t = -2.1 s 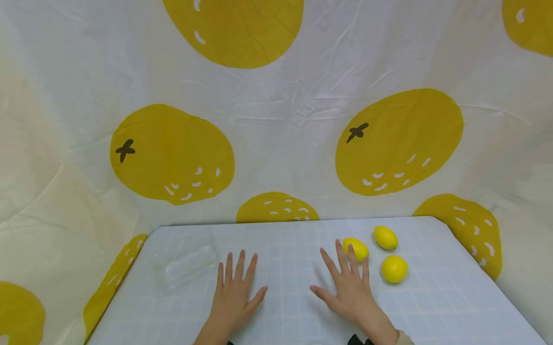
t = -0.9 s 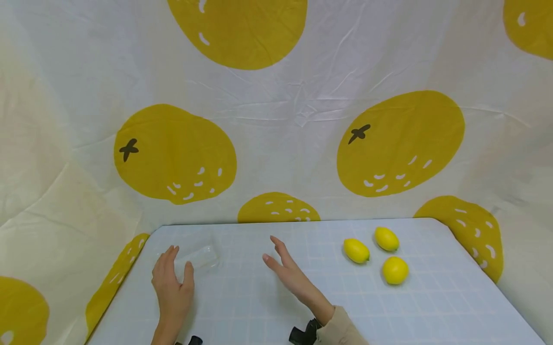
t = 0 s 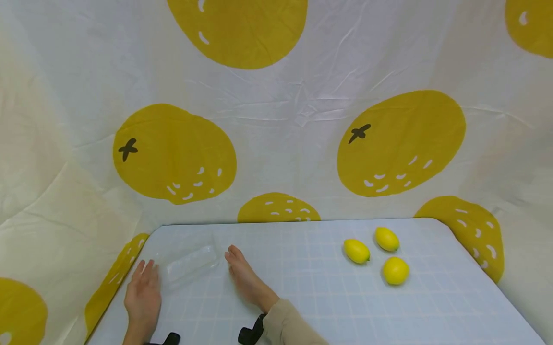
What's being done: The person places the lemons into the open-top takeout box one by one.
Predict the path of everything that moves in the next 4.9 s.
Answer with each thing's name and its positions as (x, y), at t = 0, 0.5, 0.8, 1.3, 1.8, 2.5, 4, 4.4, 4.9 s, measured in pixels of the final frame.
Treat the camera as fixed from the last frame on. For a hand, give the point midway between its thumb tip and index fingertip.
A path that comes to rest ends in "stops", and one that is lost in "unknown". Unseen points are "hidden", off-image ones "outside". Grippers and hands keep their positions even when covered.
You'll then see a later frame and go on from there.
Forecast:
clear plastic takeout box: (187, 262) (190, 261) (193, 260) (200, 261) (218, 268) (253, 275) (289, 279) (293, 280) (297, 280)
left hand: (134, 267) (141, 271) (145, 269) (153, 269) (171, 275) (214, 292) (244, 287) (255, 288) (270, 296)
right hand: (225, 252) (223, 250) (225, 251) (231, 254) (253, 257) (287, 257) (326, 259) (322, 261) (317, 259)

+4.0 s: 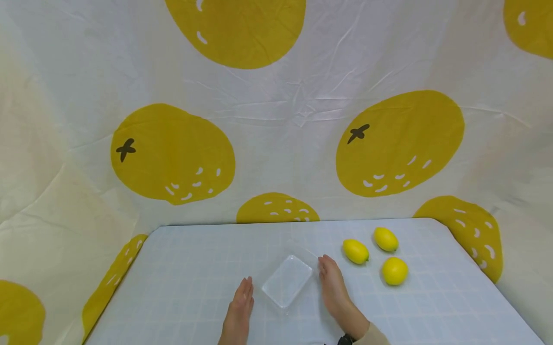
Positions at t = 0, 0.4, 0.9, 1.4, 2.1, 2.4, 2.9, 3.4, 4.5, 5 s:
left hand: (242, 288) (254, 288) (268, 297) (263, 291) (256, 273) (263, 275) (277, 284) unknown
right hand: (325, 259) (321, 262) (315, 259) (313, 257) (325, 241) (332, 238) (354, 233) (348, 245) (345, 253) (345, 254)

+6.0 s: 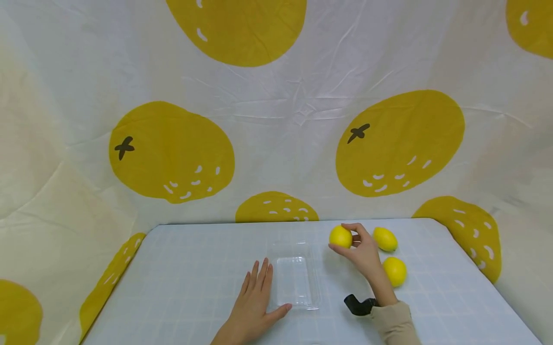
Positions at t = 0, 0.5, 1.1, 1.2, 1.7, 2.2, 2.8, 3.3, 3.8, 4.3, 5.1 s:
yellow lemon: (340, 238) (318, 232) (296, 237) (294, 240) (287, 256) (287, 267) (284, 266) (284, 260) stops
right hand: (337, 238) (314, 231) (288, 238) (285, 242) (280, 261) (280, 271) (280, 268) (284, 260) (284, 261) (286, 261) (298, 254)

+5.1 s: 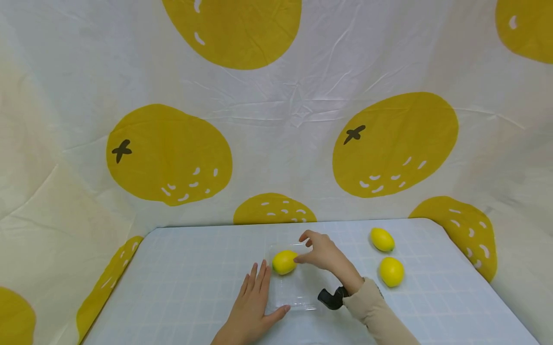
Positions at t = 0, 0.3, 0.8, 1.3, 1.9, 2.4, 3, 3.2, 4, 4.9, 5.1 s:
yellow lemon: (391, 271) (391, 271) (391, 271) (391, 271) (391, 272) (391, 272) (391, 274) (391, 274) (373, 260) (327, 247) (318, 251)
right hand: (296, 254) (310, 246) (351, 238) (396, 243) (398, 268) (390, 273) (390, 275) (389, 274) (372, 260) (325, 249) (316, 252)

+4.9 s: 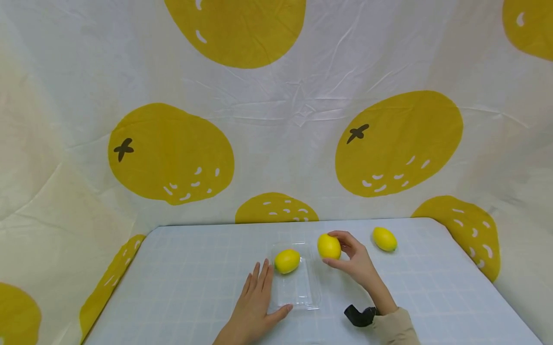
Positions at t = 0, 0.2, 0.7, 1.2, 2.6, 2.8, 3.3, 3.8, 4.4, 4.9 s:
yellow lemon: (329, 247) (320, 251) (306, 265) (303, 274) (302, 279) stops
right hand: (327, 249) (318, 252) (301, 268) (297, 278) (295, 282) (296, 279) (321, 250) (364, 229) (382, 242) (383, 243)

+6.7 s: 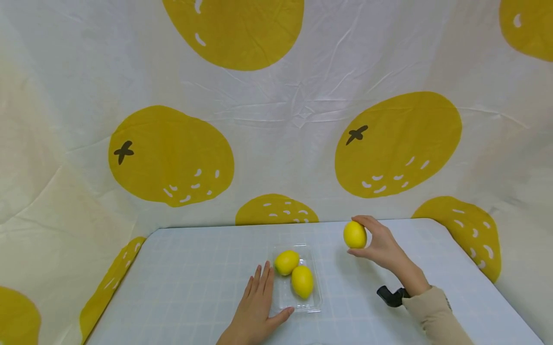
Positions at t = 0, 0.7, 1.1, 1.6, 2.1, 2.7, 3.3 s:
yellow lemon: (355, 235) (311, 262) (296, 285) (293, 293) (288, 294) stops
right hand: (351, 238) (305, 265) (291, 291) (287, 298) (284, 292) (288, 299) (289, 301)

